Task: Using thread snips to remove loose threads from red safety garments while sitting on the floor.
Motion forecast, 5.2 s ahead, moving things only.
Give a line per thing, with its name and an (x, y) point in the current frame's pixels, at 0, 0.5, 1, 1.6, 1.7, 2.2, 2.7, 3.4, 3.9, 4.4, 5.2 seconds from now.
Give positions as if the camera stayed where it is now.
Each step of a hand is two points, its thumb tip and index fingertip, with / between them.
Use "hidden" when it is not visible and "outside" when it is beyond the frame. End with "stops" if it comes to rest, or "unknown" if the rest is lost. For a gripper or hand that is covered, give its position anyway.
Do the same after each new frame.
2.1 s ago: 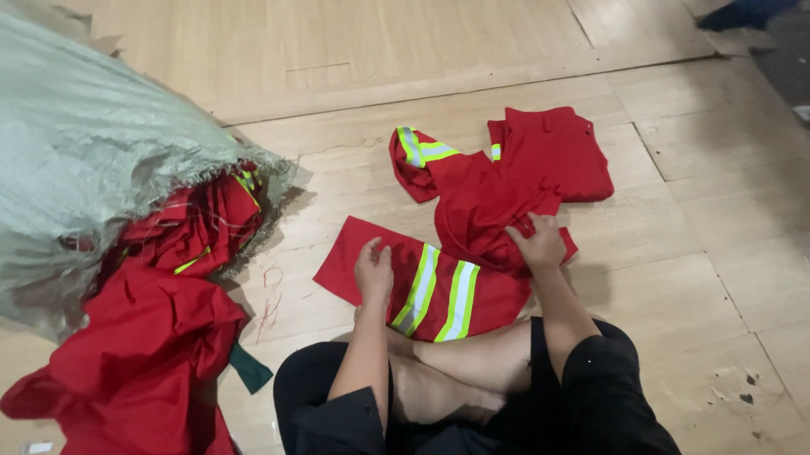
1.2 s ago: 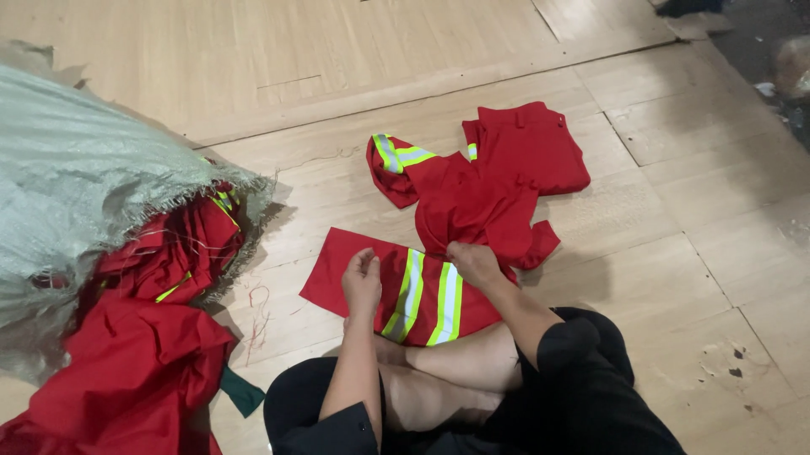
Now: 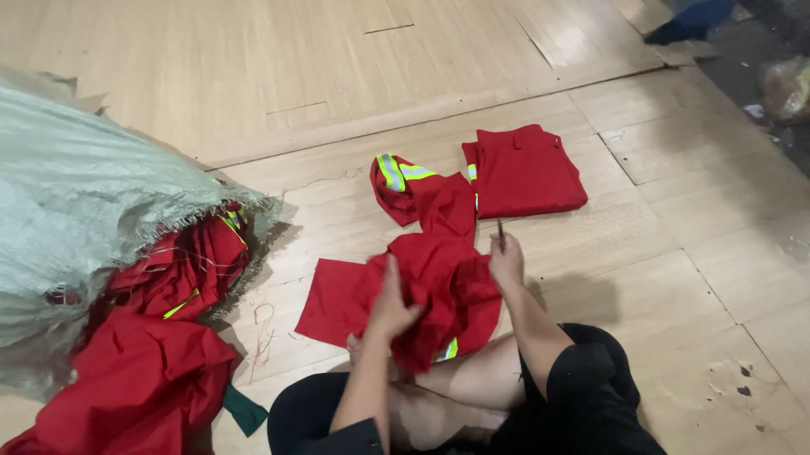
red safety trousers with reflective stripes: (430, 278) (435, 290) (433, 292) (432, 298) (419, 284) (411, 296) (436, 297) (410, 288) (423, 294) (429, 308) (416, 309)
black-bladed thread snips: (501, 235) (471, 257) (437, 302) (468, 264) (470, 266) (478, 280) (493, 250) (505, 233) (466, 248) (471, 253) (443, 270)
left hand: (423, 304)/(393, 254) (427, 287)/(420, 271) (433, 310)/(416, 273) (416, 268)/(410, 264) (368, 255)/(363, 252) (385, 269)/(369, 246) (436, 304)/(440, 298) (349, 264)/(344, 261) (409, 292)/(412, 299) (407, 287)/(409, 284) (383, 268)/(387, 268)
right hand: (494, 238)/(492, 235) (460, 271)/(462, 252) (446, 317)/(432, 309) (452, 265)/(454, 274) (439, 338)/(427, 336) (453, 305)/(452, 305) (462, 264)/(468, 250) (483, 249)/(486, 239) (474, 238)/(455, 238) (454, 262)/(461, 257) (434, 273)/(437, 267)

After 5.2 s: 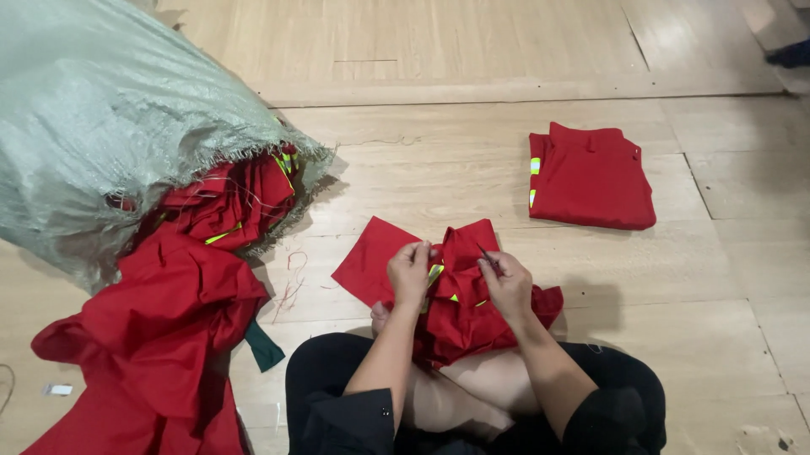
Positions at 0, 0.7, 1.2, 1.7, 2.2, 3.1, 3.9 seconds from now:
black-bladed thread snips: (489, 260) (482, 269) (487, 262) (490, 270) (510, 250) (505, 251) (485, 279)
left hand: (427, 245)/(431, 245) (455, 258)/(452, 261) (431, 241)/(441, 245) (450, 256)/(447, 235) (452, 252)/(460, 253) (455, 253)/(458, 257) (463, 259)/(464, 261)
right hand: (478, 261)/(482, 256) (471, 265)/(473, 261) (478, 263)/(480, 258) (482, 274)/(479, 264) (499, 271)/(501, 261) (485, 265)/(501, 241) (481, 283)/(488, 272)

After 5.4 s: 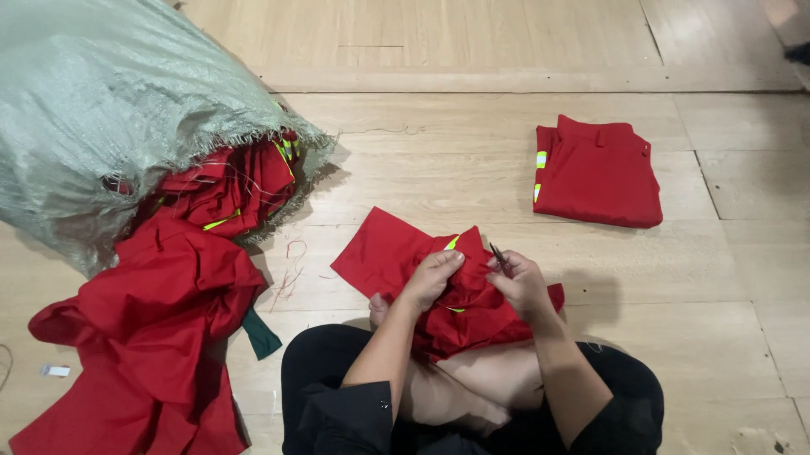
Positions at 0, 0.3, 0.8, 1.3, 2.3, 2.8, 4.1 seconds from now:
red safety trousers with reflective stripes: (456, 293) (455, 294) (456, 295) (456, 293) (456, 294) (458, 276) (474, 278)
black-bladed thread snips: (500, 259) (487, 275) (512, 259) (503, 261) (492, 275) (549, 235) (584, 235)
left hand: (459, 257)/(463, 266) (464, 256)/(467, 269) (466, 252)/(475, 257) (475, 265)/(476, 269) (471, 259)/(472, 262) (350, 226)/(341, 220) (472, 272)/(480, 267)
right hand: (484, 280)/(486, 265) (474, 276)/(472, 265) (499, 262)/(494, 265) (496, 267)/(491, 253) (490, 282)/(487, 272) (532, 239)/(536, 245) (558, 239)/(568, 236)

